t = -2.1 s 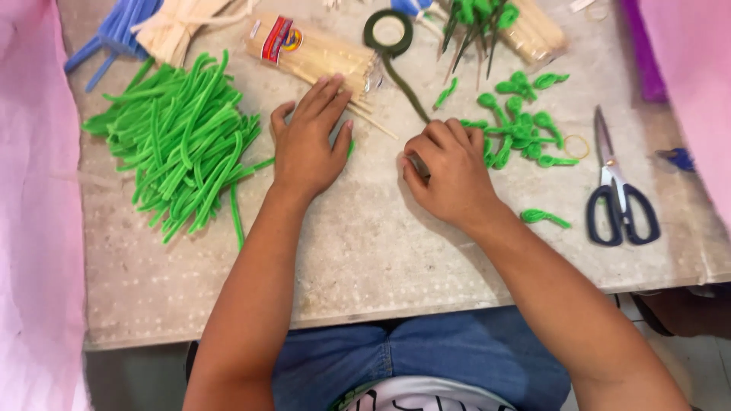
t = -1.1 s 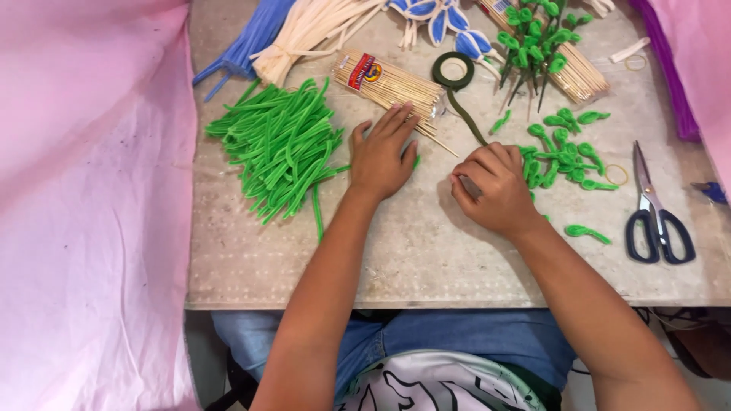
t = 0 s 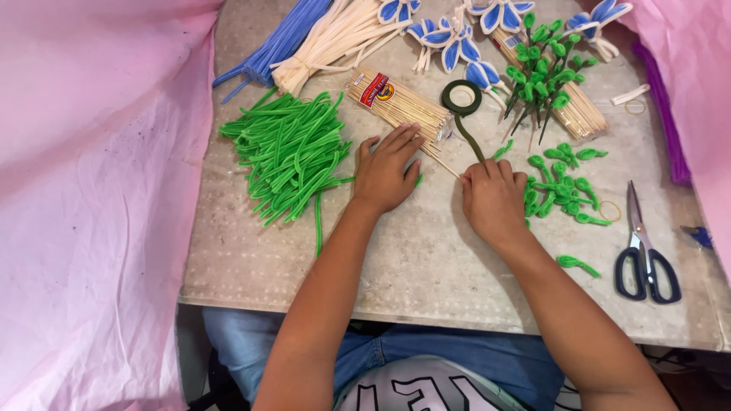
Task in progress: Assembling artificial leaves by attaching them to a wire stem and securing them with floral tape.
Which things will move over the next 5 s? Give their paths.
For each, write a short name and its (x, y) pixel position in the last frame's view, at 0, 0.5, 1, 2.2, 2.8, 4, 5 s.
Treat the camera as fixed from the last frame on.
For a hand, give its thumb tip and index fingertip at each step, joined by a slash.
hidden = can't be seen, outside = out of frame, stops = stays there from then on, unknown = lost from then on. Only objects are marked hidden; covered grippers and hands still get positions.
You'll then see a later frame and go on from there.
wooden skewer: (434, 158) (457, 163) (445, 172) (431, 175) (422, 160) (411, 183) (455, 227)
left hand: (418, 161)/(424, 139) (414, 160)/(422, 136) (414, 159)/(419, 138) (415, 164)/(418, 140) (387, 134)/(373, 117) (440, 173)/(433, 178) (484, 191)/(490, 197)
right hand: (462, 184)/(470, 182) (494, 186)/(501, 186) (485, 190)/(491, 191) (468, 196)/(467, 185) (476, 193)/(472, 187) (552, 156)/(549, 156) (533, 177)/(531, 164)

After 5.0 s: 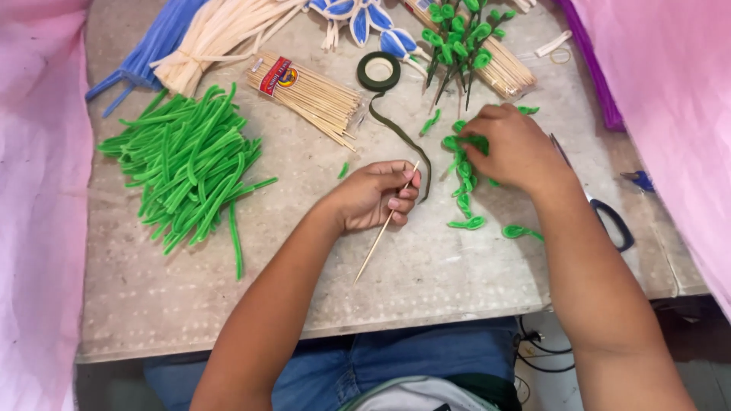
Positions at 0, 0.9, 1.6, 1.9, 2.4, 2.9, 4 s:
wooden skewer: (387, 221) (380, 225) (363, 202) (348, 200) (347, 203) (340, 112) (337, 99)
green pipe-cleaner leaf: (474, 143) (415, 155) (410, 155) (409, 154) (407, 161) (389, 72) (383, 52)
left hand: (412, 176)/(418, 182) (403, 175)/(410, 179) (392, 167)/(399, 158) (396, 173)/(391, 151) (393, 174)/(391, 157) (377, 84)/(371, 95) (369, 68)/(370, 66)
right hand: (466, 151)/(462, 137) (407, 165)/(408, 164) (404, 161)/(401, 154) (405, 159)/(397, 148) (401, 167)/(392, 149) (428, 163)/(436, 163) unknown

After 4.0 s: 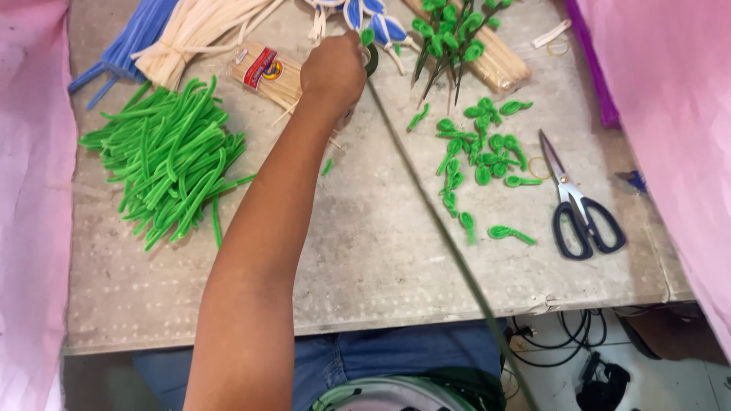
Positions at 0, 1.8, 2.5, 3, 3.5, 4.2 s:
wooden skewer: (320, 87) (321, 85) (402, 253) hidden hidden (314, 179)
green pipe-cleaner leaf: (367, 38) (372, 30) (459, 257) (392, 232) (317, 203) (342, 147)
dark green floral tape roll: (360, 57) (358, 60) (330, 69) (341, 61) (328, 73) (315, 67)
left hand: (351, 54)/(354, 52) (358, 46)/(364, 43) (442, 266)/(435, 284) (170, 125)/(188, 139) (303, 226)/(313, 239) (336, 163)/(345, 185)

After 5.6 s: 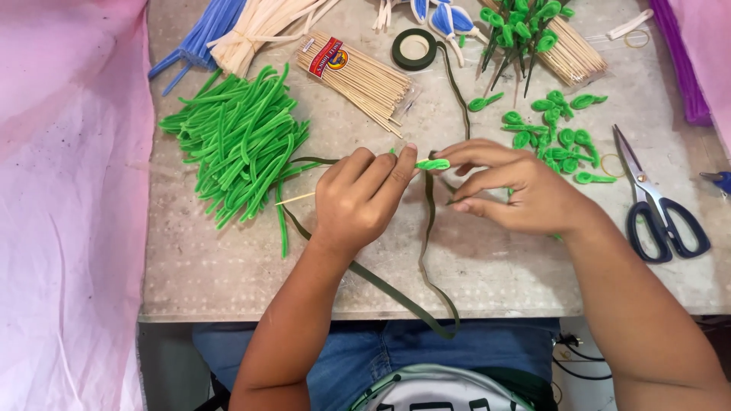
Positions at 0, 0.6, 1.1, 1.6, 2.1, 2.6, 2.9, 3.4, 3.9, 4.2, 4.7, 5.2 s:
wooden skewer: (352, 185) (343, 183) (356, 185) (364, 190) (371, 186) (405, 187) (420, 193) (429, 201) (395, 189) (401, 191) (428, 206) (431, 212)
green pipe-cleaner leaf: (433, 164) (434, 162) (445, 166) (451, 160) (446, 158) (447, 160) (462, 165) (471, 171) (475, 152) (471, 150) (476, 171) (478, 167)
left hand: (413, 162)/(412, 149) (400, 163)/(416, 145) (412, 163)/(428, 153) (423, 167)/(429, 147) (423, 164)/(428, 159) (436, 167)/(442, 166) (447, 174)/(453, 186) (456, 186)/(467, 194) (454, 166)/(469, 157) (451, 161)/(459, 156) (451, 182)/(452, 181) (470, 190)/(472, 189)
right hand: (455, 209)/(451, 203) (426, 204)/(435, 226) (435, 176)/(430, 186) (438, 169)/(431, 163) (438, 170)/(436, 172) (448, 173)/(447, 174) (458, 175)/(454, 161) (467, 183)/(461, 182) (466, 169)/(464, 182) (463, 167)/(460, 177) (467, 179)/(460, 177) (480, 178)/(483, 186)

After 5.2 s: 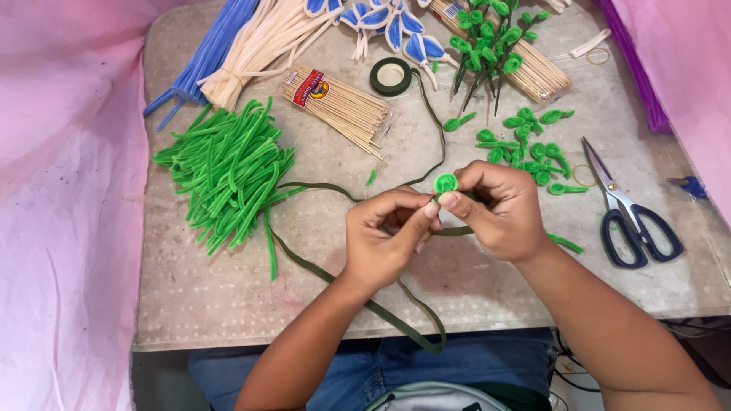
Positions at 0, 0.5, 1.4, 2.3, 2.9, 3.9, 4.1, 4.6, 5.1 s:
wooden skewer: (405, 228) (391, 222) (414, 226) (398, 229) (398, 234) (413, 220) (413, 221) (414, 219) (412, 212)
green pipe-cleaner leaf: (445, 184) (442, 179) (439, 153) (426, 157) (431, 170) (443, 158) (437, 153) (439, 154) (445, 149)
left hand: (438, 206)/(440, 205) (423, 194)/(432, 191) (433, 183)/(434, 176) (409, 172)/(415, 173) (417, 184)/(421, 187) (432, 184)/(437, 187) (424, 178)/(434, 184) (430, 188)/(439, 194) (422, 177)/(426, 170)
right hand: (449, 194)/(453, 202) (446, 189)/(452, 201) (435, 161)/(435, 168) (431, 174)/(429, 172) (433, 182)/(424, 175) (431, 172)/(439, 176) (428, 169)/(433, 175) (429, 174)/(429, 183) (435, 162)/(444, 171)

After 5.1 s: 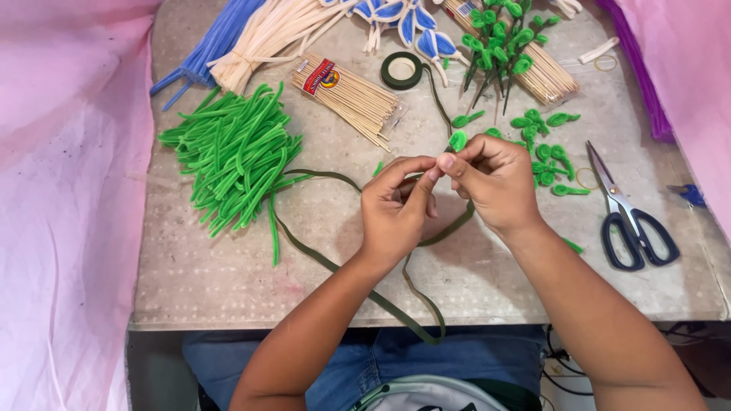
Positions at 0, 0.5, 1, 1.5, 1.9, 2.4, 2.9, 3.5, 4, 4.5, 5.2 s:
green pipe-cleaner leaf: (457, 142) (455, 143) (456, 146) (458, 146) (444, 138) (449, 136) (457, 122) (463, 132) (457, 129) (455, 130) (438, 127)
left hand: (433, 167)/(437, 161) (430, 170)/(441, 173) (446, 184)/(436, 159) (442, 175)/(450, 154) (427, 165)/(433, 160) (430, 165)/(440, 154) (438, 171)/(435, 158) (448, 177)/(455, 172) (435, 171)/(447, 171) (431, 169)/(443, 170) (425, 167)/(420, 164)
right hand: (444, 154)/(453, 165) (444, 161)/(437, 166) (441, 163)/(449, 172) (441, 167)/(455, 171) (440, 160)/(439, 162) (444, 157)/(438, 162) (450, 148)/(447, 152) (440, 156)/(445, 166) (445, 154)/(448, 158) (447, 157)/(439, 156) (439, 168)/(443, 155)

